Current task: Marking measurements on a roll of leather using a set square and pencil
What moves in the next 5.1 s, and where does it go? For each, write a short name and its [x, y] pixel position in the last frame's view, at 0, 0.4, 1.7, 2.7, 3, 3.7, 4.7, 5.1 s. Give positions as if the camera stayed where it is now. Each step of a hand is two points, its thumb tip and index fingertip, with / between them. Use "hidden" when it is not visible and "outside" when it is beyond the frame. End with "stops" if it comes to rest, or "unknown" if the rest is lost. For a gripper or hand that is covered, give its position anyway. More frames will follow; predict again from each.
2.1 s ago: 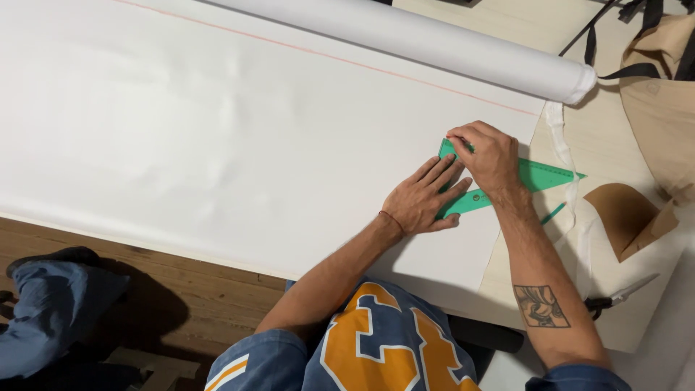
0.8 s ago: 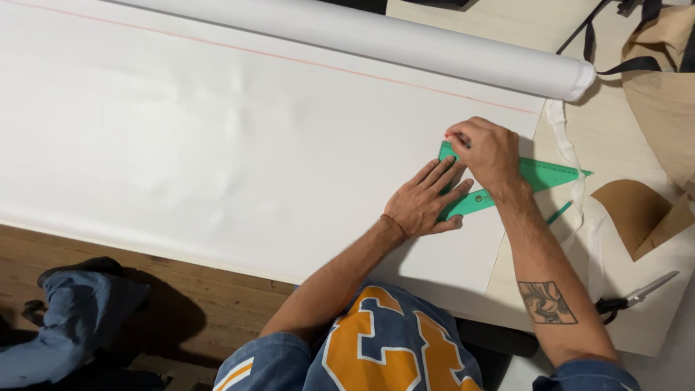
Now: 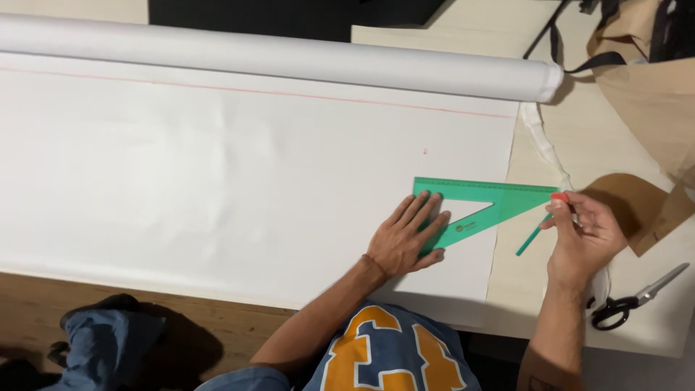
green set square: [481, 194] [426, 182] [416, 182] [496, 175] [496, 174] [496, 176] [485, 175] [482, 174]
green pencil: [533, 236] [533, 236] [533, 236] [533, 236] [533, 236] [561, 252] [479, 152] [477, 151]
red tailor's chalk: [559, 197] [509, 219] [489, 204] [509, 209] [522, 209] [549, 210] stops
left hand: [446, 253]/[448, 213] [390, 234]/[400, 196] [376, 231]/[387, 193] [463, 228]/[468, 192] stops
right hand: [559, 199]/[567, 196] [510, 221]/[513, 215] [489, 212]/[492, 206] [506, 208]/[506, 207] [530, 211]/[534, 208] [542, 259]/[544, 263] [449, 153]/[454, 146] [448, 154]/[455, 149]

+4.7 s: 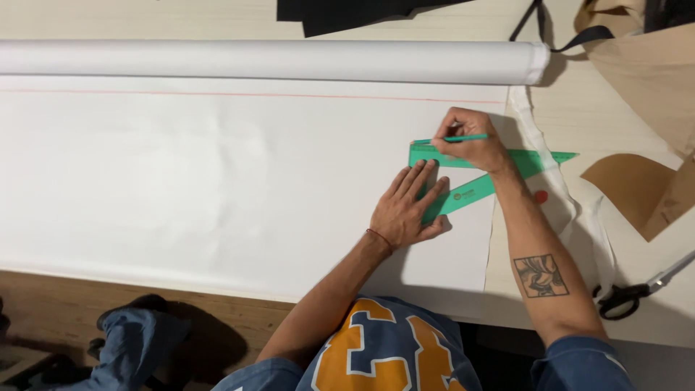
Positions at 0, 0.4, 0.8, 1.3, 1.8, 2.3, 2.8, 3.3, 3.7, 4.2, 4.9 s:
green set square: [467, 163] [463, 161] [463, 161] [464, 161] [482, 166] [424, 175] [397, 163] [402, 156] [405, 157] [401, 159] [365, 158]
green pencil: [452, 139] [451, 139] [452, 138] [453, 137] [569, 171] [472, 241] [450, 218] [449, 213] [450, 218] [457, 208] [358, 128]
left hand: [445, 215]/[449, 177] [443, 215]/[448, 177] [443, 214]/[448, 177] [445, 215]/[449, 177] [447, 218]/[447, 179] [388, 223]/[393, 188] [364, 215]/[360, 172] [365, 211]/[357, 167] [365, 211]/[356, 166] [363, 211]/[355, 165] [357, 209]/[350, 162]
right hand: [432, 143]/[437, 134] [432, 143]/[439, 138] [433, 141]/[441, 137] [432, 141]/[440, 136] [548, 149]/[562, 145] [469, 209]/[455, 192] [439, 192]/[422, 178] [444, 188]/[428, 172] [443, 188]/[430, 172] [440, 181]/[443, 164] [344, 134]/[350, 128]

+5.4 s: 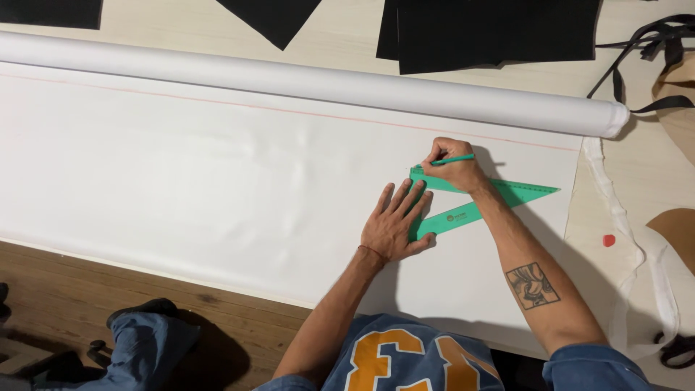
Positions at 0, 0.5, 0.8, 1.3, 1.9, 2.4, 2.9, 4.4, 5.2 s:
green set square: [458, 190] [459, 190] [471, 187] [462, 187] [426, 185] stops
green pencil: [447, 161] [453, 161] [613, 207] [569, 267] [524, 260] stops
red tailor's chalk: [609, 240] [609, 240] [609, 240] [609, 240] [609, 240] [609, 240] [609, 240] [535, 242] [493, 217]
left hand: [434, 236]/[432, 192] [435, 237]/[434, 193] [434, 240]/[431, 194] [427, 243]/[424, 198] [410, 349]/[437, 287] unknown
right hand: [421, 165]/[429, 162] [430, 159]/[435, 155] [618, 178]/[627, 156] [587, 251]/[573, 228] [574, 344]/[531, 294] unknown

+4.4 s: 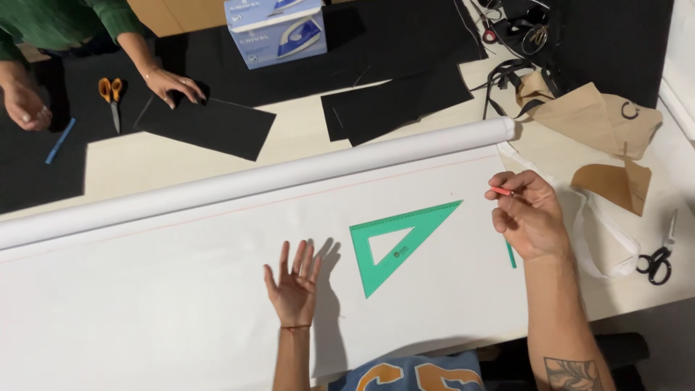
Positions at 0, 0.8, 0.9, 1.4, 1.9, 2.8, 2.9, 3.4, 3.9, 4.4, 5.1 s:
green set square: [403, 224] [402, 220] [403, 219] [391, 222] [385, 224] [389, 221] [380, 221] [399, 218] stops
red tailor's chalk: [502, 191] [467, 196] [439, 208] hidden hidden hidden hidden [325, 214] stops
left hand: [267, 264]/[288, 241] [362, 271]/[353, 251] [376, 273]/[364, 248] [374, 276]/[364, 244] [367, 274]/[353, 239] [365, 271]/[353, 238] [365, 270]/[351, 237] stops
right hand: [501, 199]/[510, 190] [473, 194]/[477, 192] [444, 208]/[446, 206] [412, 234]/[409, 229] [407, 235]/[406, 233] [404, 225]/[404, 221] [383, 218]/[382, 214] [333, 217]/[331, 213] stops

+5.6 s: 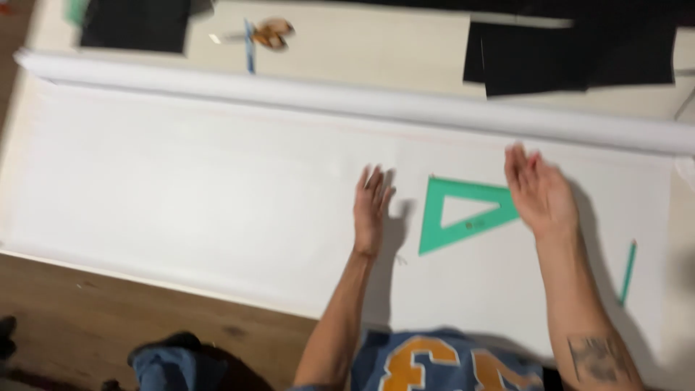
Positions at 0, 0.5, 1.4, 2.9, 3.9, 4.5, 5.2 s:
green pencil: [629, 273] [629, 273] [629, 273] [537, 218] [531, 215] [570, 214] [467, 166]
red tailor's chalk: [535, 161] [469, 198] hidden outside stops
left hand: [371, 197]/[374, 173] [382, 203]/[406, 195] [328, 194]/[289, 175] [452, 243]/[458, 207] [449, 237]/[453, 201] [450, 237]/[453, 199] [443, 236]/[447, 199]
right hand: [535, 161]/[530, 160] [473, 196]/[471, 200] [505, 283]/[500, 282] [534, 224]/[535, 224] [532, 224]/[531, 224] [567, 215]/[563, 211] [447, 173]/[450, 167]

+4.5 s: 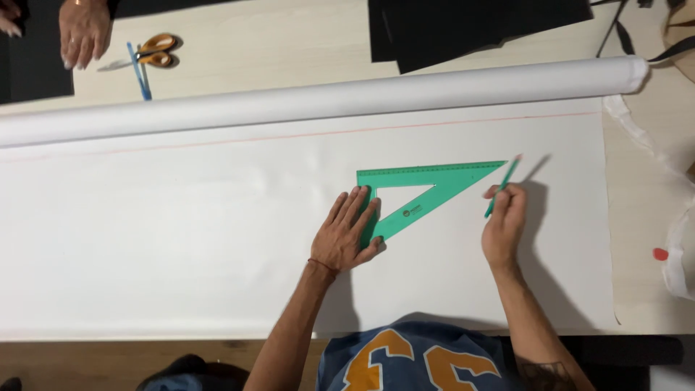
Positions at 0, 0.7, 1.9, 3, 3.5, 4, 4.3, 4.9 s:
green set square: [421, 178] [355, 176] [342, 178] [360, 193] [385, 218] [287, 239] [263, 225] [288, 206]
green pencil: [502, 188] [380, 157] [384, 165] [402, 154] [481, 257] [389, 264] [370, 254] [371, 250]
left hand: [382, 238]/[378, 199] [375, 239]/[372, 200] [374, 236]/[371, 198] [378, 241]/[374, 201] [384, 249]/[372, 206] [310, 262]/[301, 220] [297, 258]/[289, 214] [305, 253]/[300, 210]
right hand: [499, 190]/[495, 185] [373, 169]/[376, 161] [377, 170]/[380, 164] [390, 149]/[397, 145] [485, 221]/[470, 205] [403, 219]/[387, 206] [390, 213]/[373, 200] [391, 211]/[373, 196]

